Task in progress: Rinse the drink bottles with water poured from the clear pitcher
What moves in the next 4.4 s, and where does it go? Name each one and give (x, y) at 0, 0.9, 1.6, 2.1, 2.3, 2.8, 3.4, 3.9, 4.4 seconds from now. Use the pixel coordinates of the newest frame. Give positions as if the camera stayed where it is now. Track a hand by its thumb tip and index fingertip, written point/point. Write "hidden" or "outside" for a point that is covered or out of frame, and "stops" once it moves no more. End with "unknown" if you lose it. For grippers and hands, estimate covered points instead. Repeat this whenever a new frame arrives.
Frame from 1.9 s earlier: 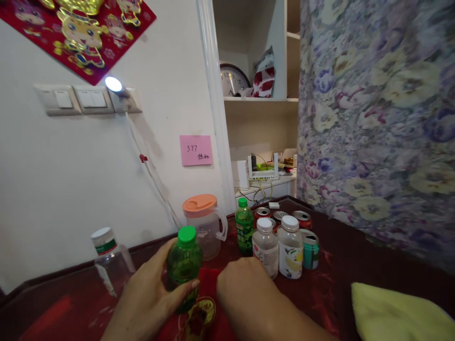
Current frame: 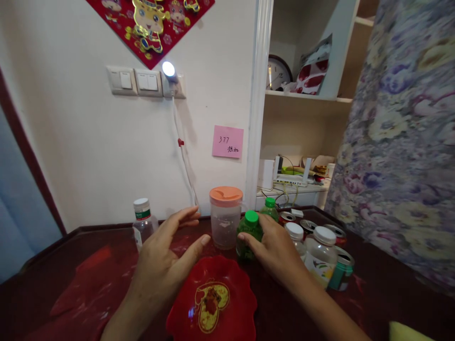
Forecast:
green plastic bottle with green cap: (248, 238) (245, 241) (252, 218) stops
left hand: (205, 234)/(197, 211) (140, 205)/(133, 197) (208, 247)/(208, 226) (265, 289)/(231, 230) (278, 303)/(238, 243) (276, 312)/(249, 250) (269, 314)/(239, 251) (156, 214)/(139, 202) (151, 238)/(142, 232)
right hand: (245, 233)/(249, 225) (245, 231)/(253, 211) (237, 255)/(232, 242) (247, 235)/(237, 214) (243, 237)/(235, 217) (242, 243)/(233, 227) (241, 249)/(229, 234) (240, 242)/(233, 222) (227, 256)/(221, 235)

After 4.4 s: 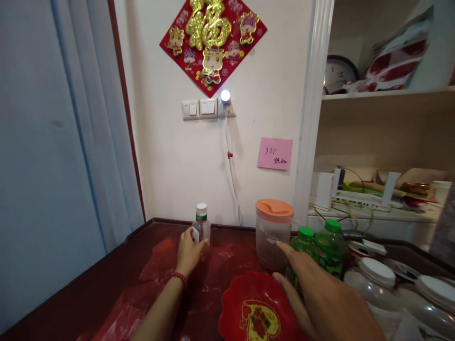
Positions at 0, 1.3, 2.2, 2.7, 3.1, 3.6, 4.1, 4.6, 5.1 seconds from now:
clear bottle with green neck label: (201, 231) (262, 242) (271, 260) (263, 276) (256, 290) (256, 287) stops
white bottle cap: (201, 208) (294, 253) (335, 258) (336, 319) outside outside hidden hidden hidden
clear pitcher with orange lid: (273, 233) (273, 233) (273, 233) (273, 233) (273, 233) (273, 233) (273, 233) (273, 233) (263, 208)
left hand: (204, 234)/(197, 227) (237, 243)/(250, 224) (266, 278)/(271, 248) unknown
right hand: (289, 272)/(279, 247) (310, 261)/(287, 235) (339, 268)/(319, 255) (335, 332)/(317, 303) outside/(327, 324) (318, 253)/(322, 229) (294, 213)/(300, 215) (285, 221)/(291, 225) (278, 190)/(282, 193)

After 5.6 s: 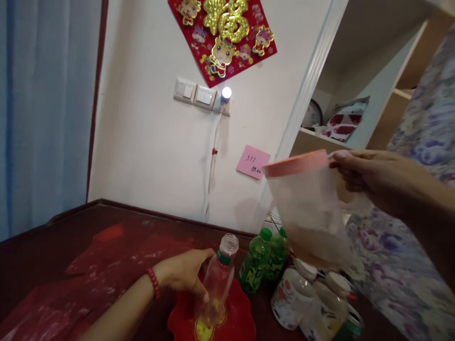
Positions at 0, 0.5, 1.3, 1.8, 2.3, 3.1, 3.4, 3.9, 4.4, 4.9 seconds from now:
clear pitcher with orange lid: (308, 212) (330, 284) (275, 278) (255, 277) (250, 276) (242, 274) (257, 270) (264, 267) stops
left hand: (207, 306)/(221, 267) (206, 309)/(220, 271) (205, 314)/(218, 275) (205, 315)/(218, 277) (205, 315)/(218, 276) (203, 314)/(218, 275) (204, 315)/(218, 275) stops
right hand: (328, 151)/(332, 167) (336, 204)/(338, 215) (277, 198)/(286, 212) (265, 199)/(272, 208) unknown

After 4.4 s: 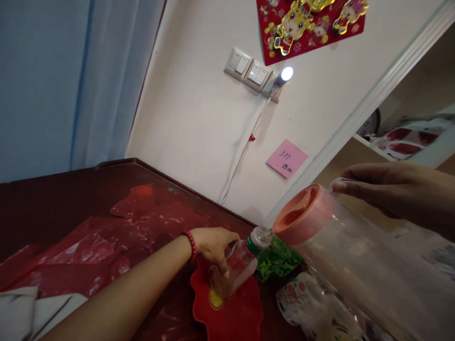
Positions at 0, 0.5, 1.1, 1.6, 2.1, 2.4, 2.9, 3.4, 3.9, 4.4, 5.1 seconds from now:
clear pitcher with orange lid: (358, 262) (358, 262) (360, 262) (360, 260) (358, 259) (359, 259) (358, 259) (355, 255) (354, 253) (354, 246) (330, 196)
right hand: (328, 186)/(340, 197) (326, 186)/(340, 196) (325, 187)/(349, 197) (326, 189)/(345, 199) (324, 181)/(332, 196) (320, 181)/(331, 194) (321, 181)/(329, 193) (313, 182)/(320, 190) (305, 180)/(318, 191) (297, 179)/(309, 187) (349, 118)/(348, 135)

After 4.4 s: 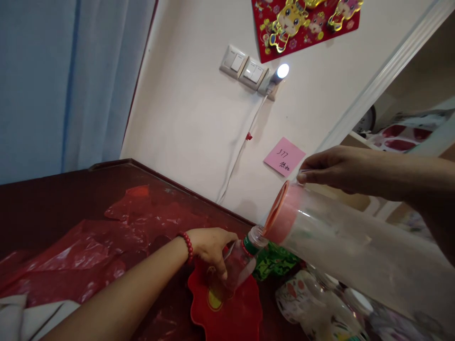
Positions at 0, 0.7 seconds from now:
clear pitcher with orange lid: (352, 244) (327, 194)
right hand: (295, 177)/(306, 185) (346, 114)/(345, 131)

